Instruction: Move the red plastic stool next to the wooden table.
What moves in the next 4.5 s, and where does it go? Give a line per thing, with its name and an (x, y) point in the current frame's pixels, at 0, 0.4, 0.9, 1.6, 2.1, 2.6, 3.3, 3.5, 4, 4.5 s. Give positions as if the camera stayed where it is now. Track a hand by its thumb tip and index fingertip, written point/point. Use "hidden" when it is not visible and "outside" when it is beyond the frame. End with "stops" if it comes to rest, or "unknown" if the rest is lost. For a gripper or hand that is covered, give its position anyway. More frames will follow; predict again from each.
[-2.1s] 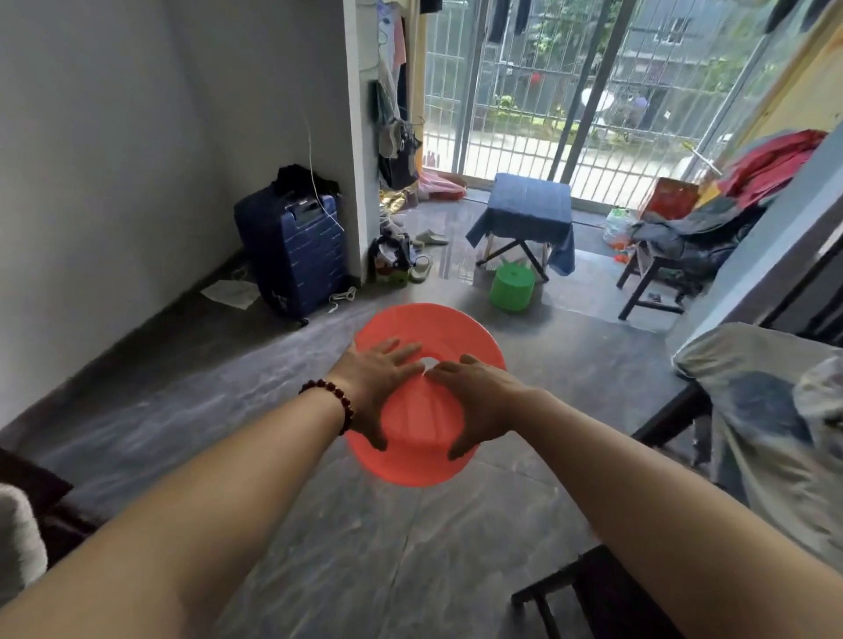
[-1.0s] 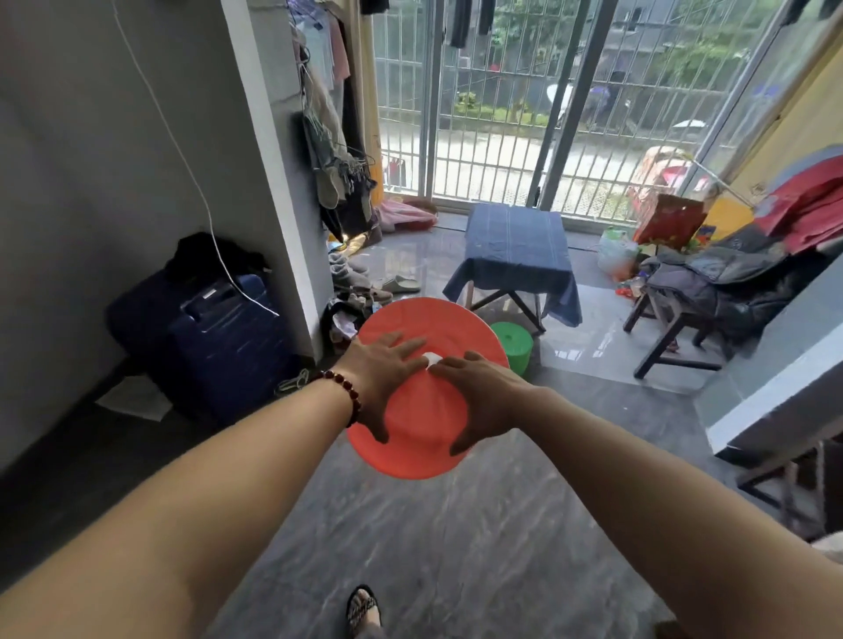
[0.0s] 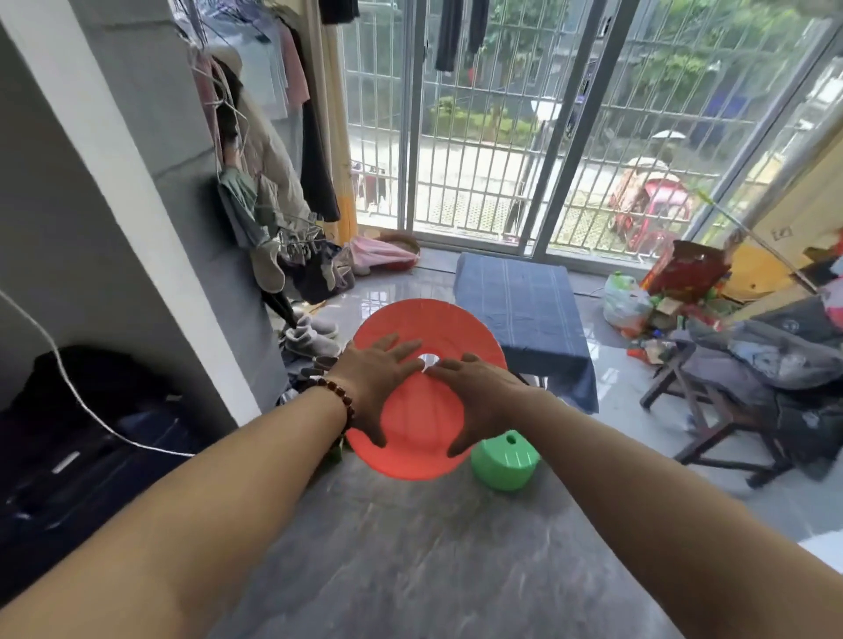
red plastic stool: (424, 387) (438, 325) (423, 241) (432, 214) (424, 206) (420, 235) (418, 315) (416, 329) (422, 337) (423, 339)
left hand: (382, 445)/(427, 353) (406, 363)/(441, 299) (396, 265)/(425, 222) (415, 231)/(432, 202) (408, 224)/(424, 197) (405, 251)/(420, 228) (400, 330)/(418, 307) (400, 344)/(417, 322) (407, 351)/(422, 332) (408, 352)/(422, 334)
right hand: (446, 453)/(423, 360) (457, 367)/(439, 304) (432, 270)/(424, 228) (443, 234)/(434, 209) (433, 223)/(423, 198) (423, 252)/(419, 231) (420, 333)/(417, 309) (419, 346)/(417, 324) (426, 353)/(423, 335) (426, 356)/(423, 337)

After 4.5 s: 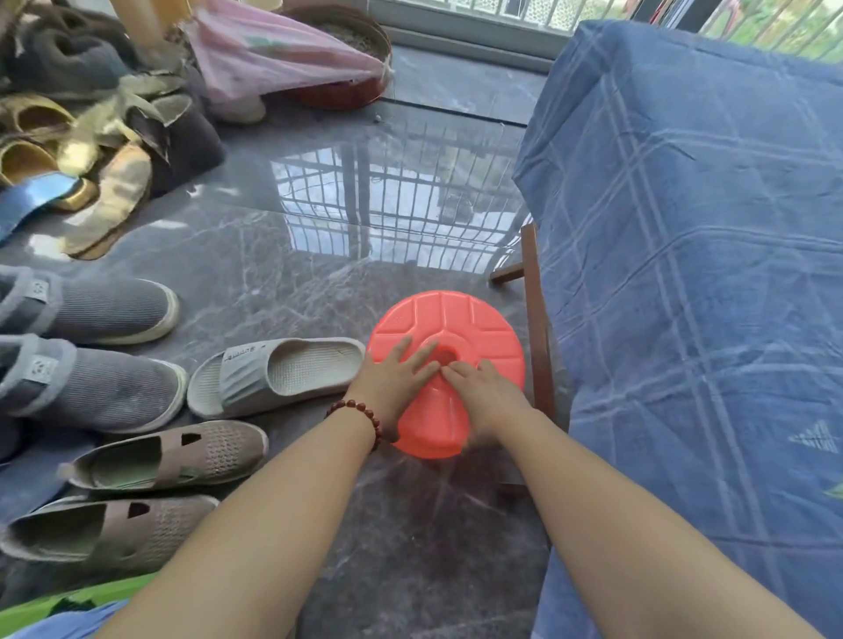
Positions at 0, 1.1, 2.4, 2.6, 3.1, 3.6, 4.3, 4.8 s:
red plastic stool: (444, 373) (395, 344) (387, 343) stops
left hand: (396, 428)/(437, 355) (397, 407)/(390, 325) (363, 405)/(402, 345) (354, 399)/(397, 343) (398, 392)/(404, 317) (424, 363)/(422, 226) unknown
right hand: (462, 448)/(442, 364) (398, 390)/(404, 330) (408, 386)/(424, 332) (407, 385)/(422, 333) (416, 373)/(423, 323) (457, 320)/(461, 242) unknown

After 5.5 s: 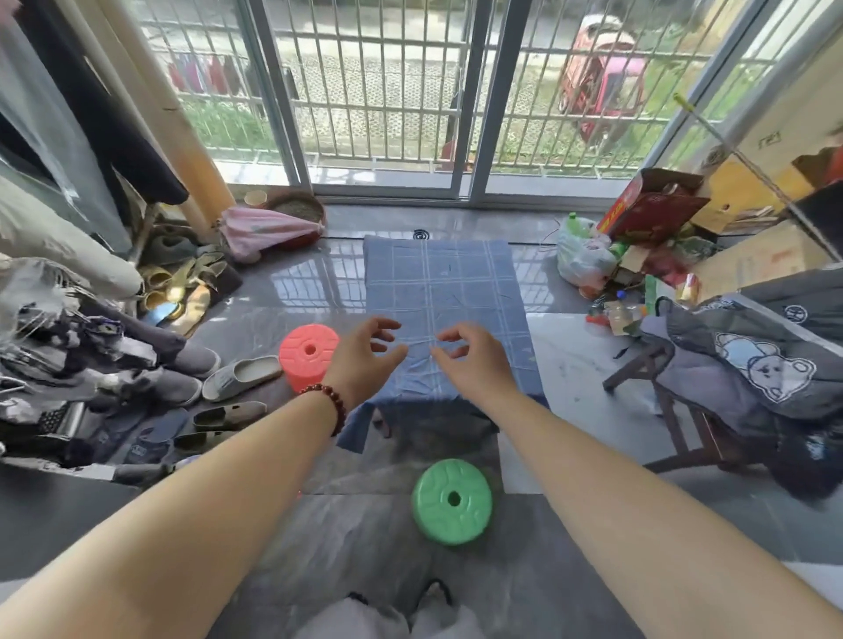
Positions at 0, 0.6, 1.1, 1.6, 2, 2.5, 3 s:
left hand: (405, 344)/(400, 326) (443, 431)/(446, 416) (476, 481)/(476, 464) (456, 517)/(460, 503) (453, 522)/(455, 503) (454, 525)/(450, 499) (457, 535)/(455, 512)
right hand: (430, 346)/(437, 340) (471, 425)/(474, 420) (492, 482)/(487, 472) (474, 506)/(470, 494) (467, 516)/(466, 500) (458, 515)/(457, 501) (462, 525)/(461, 510)

